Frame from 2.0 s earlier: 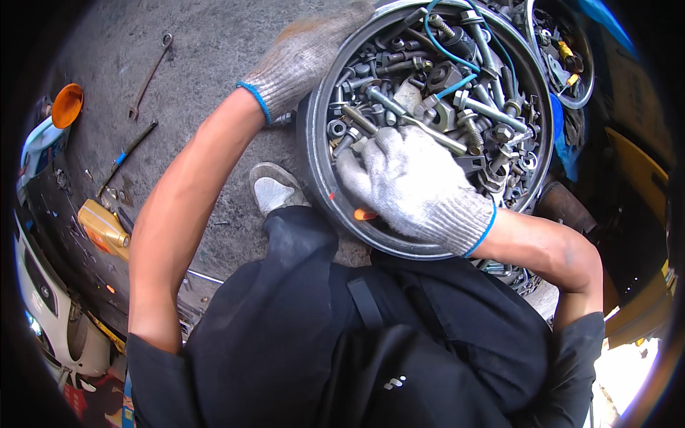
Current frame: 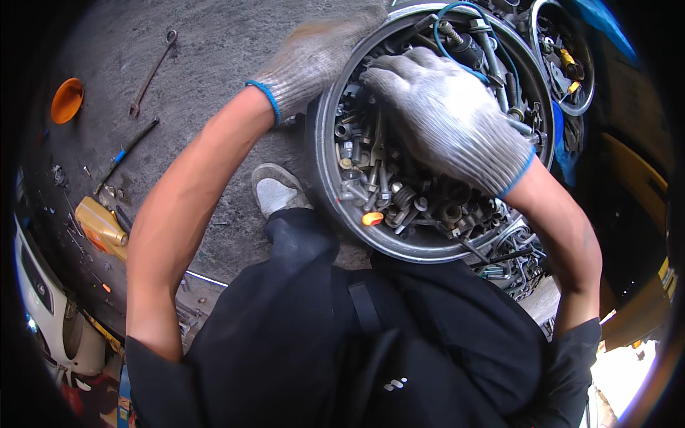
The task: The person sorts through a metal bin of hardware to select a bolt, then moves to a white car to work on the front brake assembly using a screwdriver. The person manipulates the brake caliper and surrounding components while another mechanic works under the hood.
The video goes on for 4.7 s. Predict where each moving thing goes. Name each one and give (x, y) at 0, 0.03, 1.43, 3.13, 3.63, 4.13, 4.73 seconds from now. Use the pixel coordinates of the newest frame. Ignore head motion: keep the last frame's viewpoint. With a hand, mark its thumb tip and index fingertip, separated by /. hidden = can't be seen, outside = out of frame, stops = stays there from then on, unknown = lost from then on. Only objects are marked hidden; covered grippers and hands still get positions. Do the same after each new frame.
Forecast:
left hand: (371, 35)/(383, 22) (371, 33)/(380, 23) (365, 40)/(379, 39) (353, 24)/(361, 35) (364, 48)/(371, 21) (364, 23)/(380, 40) (361, 44)/(367, 25)
right hand: (403, 122)/(374, 82) (396, 108)/(367, 67) (364, 86)/(374, 93) (346, 128)/(346, 100) (388, 244)/(372, 220) (416, 101)/(384, 70) (383, 95)/(383, 92)

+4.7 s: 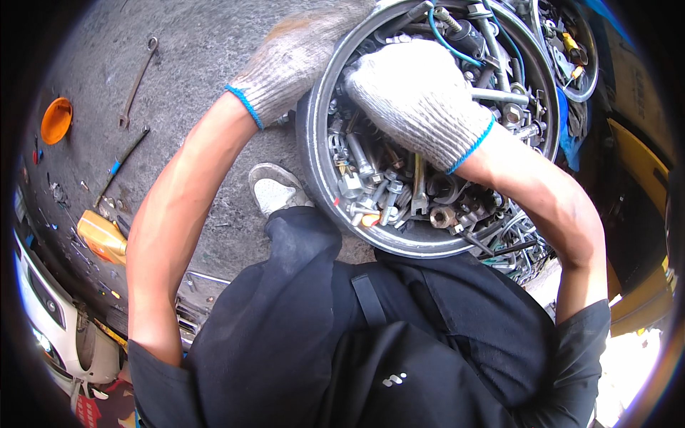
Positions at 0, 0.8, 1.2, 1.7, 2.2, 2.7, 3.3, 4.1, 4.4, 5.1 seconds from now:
round metal bin of bolts: (432, 126) (428, 127) (431, 124) (432, 123) (429, 113) (433, 120) (432, 126) (425, 128) (426, 130) (427, 136)
square metal plate with a hole: hidden hidden hidden hidden hidden (483, 93) (525, 107) hidden hidden hidden
left hand: (350, 35)/(356, 13) (358, 37)/(370, 16) (354, 28)/(364, 16) (366, 27)/(371, 18) (361, 38)/(370, 25) (367, 10)/(374, 29) (346, 39)/(355, 14) (372, 6)/(382, 21) (370, 8)/(376, 27) (351, 13)/(358, 17)
right hand: (378, 89)/(378, 85) (470, 31)/(435, 2) (364, 133)/(348, 96) (354, 127)/(362, 119) (426, 159)/(412, 132) (475, 168)/(465, 132) (509, 141)/(513, 125) (457, 96)/(425, 64) (427, 101)/(442, 81) (416, 90)/(415, 83)

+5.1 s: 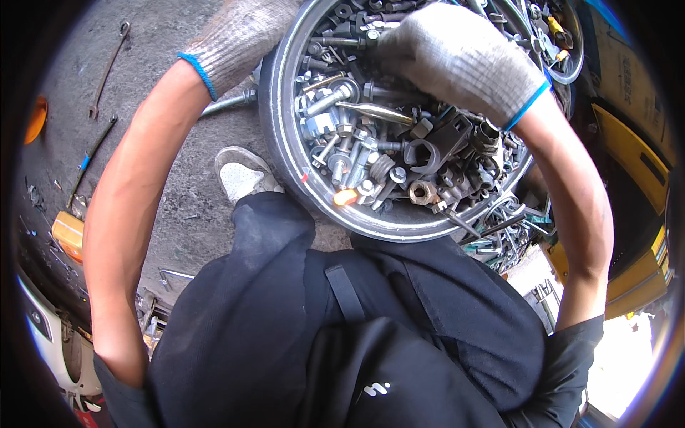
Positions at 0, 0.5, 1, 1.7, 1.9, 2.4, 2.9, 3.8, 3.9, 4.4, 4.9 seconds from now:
round metal bin of bolts: (405, 107) (405, 106) (407, 107) (408, 105) (409, 108) (411, 105) (409, 104) (423, 93) stops
small washer-head screw: hidden hidden hidden hidden hidden hidden (445, 63) (397, 88) (400, 84) hidden hidden
small washer-head screw: hidden hidden hidden hidden hidden hidden (446, 41) (486, 123) (500, 114) (486, 84) hidden
left hand: outside outside outside (308, 9)/outside (305, 13)/outside outside outside outside/(410, 46) outside/(413, 45) (378, 83)/(388, 34) unknown
right hand: (393, 58)/(392, 53) (406, 59)/(391, 52) (403, 60)/(388, 51) (408, 58)/(392, 48) (411, 64)/(401, 53) (399, 59)/(400, 52) (461, 59)/(438, 69) (496, 98)/(487, 119) (518, 94)/(498, 112) (502, 85)/(483, 67) unknown

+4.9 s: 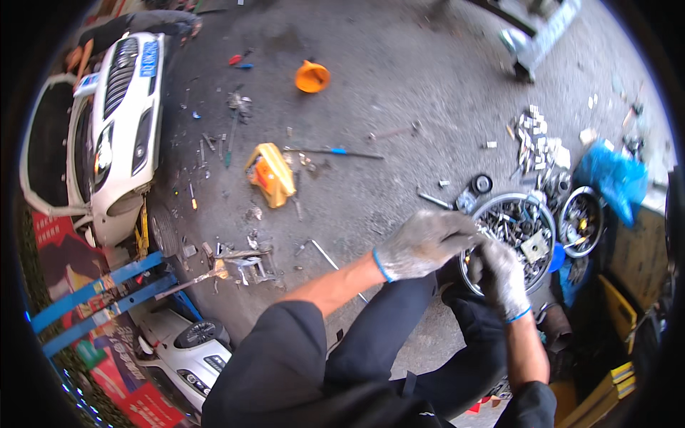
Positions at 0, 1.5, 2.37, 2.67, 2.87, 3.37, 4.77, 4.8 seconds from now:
left hand: (469, 250)/(472, 238) (177, 302)/(179, 302) (172, 304)/(173, 303) (142, 271)/(143, 271) (119, 251)/(120, 250) (117, 225)/(117, 228) (161, 195)/(164, 195) (157, 196)/(160, 196)
right hand: (483, 246)/(468, 242) (166, 232)/(168, 235) (135, 198)/(138, 199) (150, 193)/(150, 192) (146, 197)/(145, 199) (165, 240)/(167, 243) (203, 201)/(206, 201) (203, 201)/(206, 201)

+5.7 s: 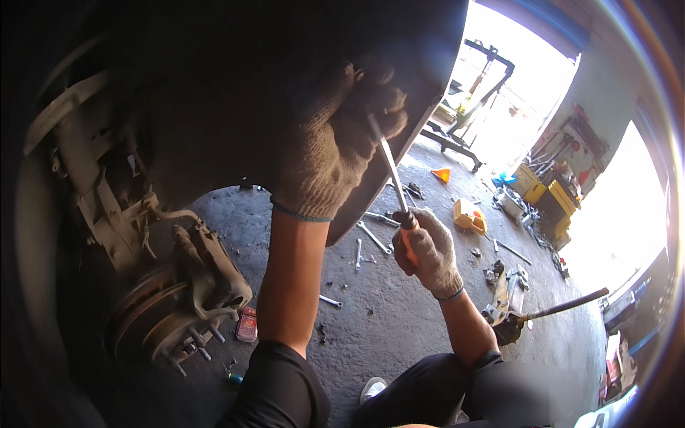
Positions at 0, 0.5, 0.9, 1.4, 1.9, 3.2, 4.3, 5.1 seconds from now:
long orange-handled screwdriver: (401, 199) (409, 200) (405, 207) (402, 213) (391, 225) (323, 219) (232, 198) (225, 168)
left hand: (341, 70)/(361, 66) (352, 92)/(372, 94) (355, 92)/(377, 104) (353, 95)/(379, 99) (351, 102)/(370, 101) (404, 100)/(404, 95) (387, 132)/(390, 109) (142, 216)/(116, 175)
right hand: (413, 229)/(394, 223) (420, 234)/(400, 226) (414, 237)/(402, 227) (418, 243)/(400, 239) (426, 255)/(387, 252) (320, 225)/(301, 221) (233, 241)/(221, 215) (225, 226)/(202, 196)

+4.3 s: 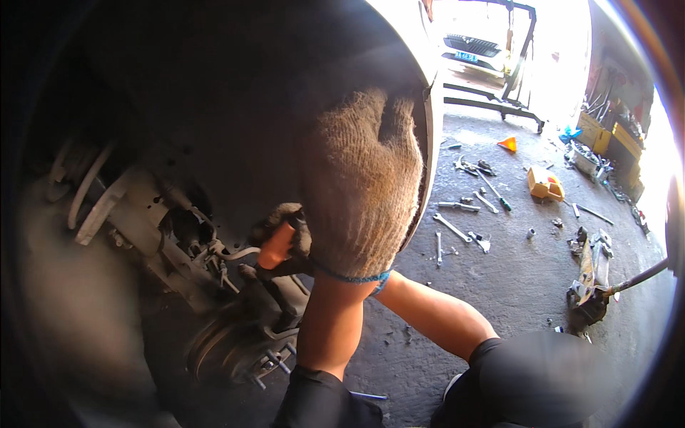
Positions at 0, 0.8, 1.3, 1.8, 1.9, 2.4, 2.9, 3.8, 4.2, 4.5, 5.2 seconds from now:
long orange-handled screwdriver: (287, 230) (279, 206) (273, 204) (280, 217) (279, 214) (284, 218) (280, 215) (294, 200) (286, 197) (294, 205) (294, 195)
left hand: (398, 140)/(395, 113) (195, 275)/(167, 247) (217, 296)/(232, 284) (202, 287)/(228, 306) (216, 295)/(254, 295) (220, 290)/(228, 279) (217, 298)/(223, 281) (171, 280)/(214, 269) (228, 288)/(202, 265) (255, 302)/(211, 255) (209, 290)/(230, 291)
right hand: (290, 271)/(277, 250) (256, 275)/(236, 252) (256, 279)/(236, 252) (282, 285)/(264, 265) (284, 288)/(260, 263) (274, 288)/(257, 265) (239, 273)/(244, 261) (229, 185)/(245, 199) (235, 191)/(237, 189) (237, 203)/(252, 202) (249, 213)/(267, 215)

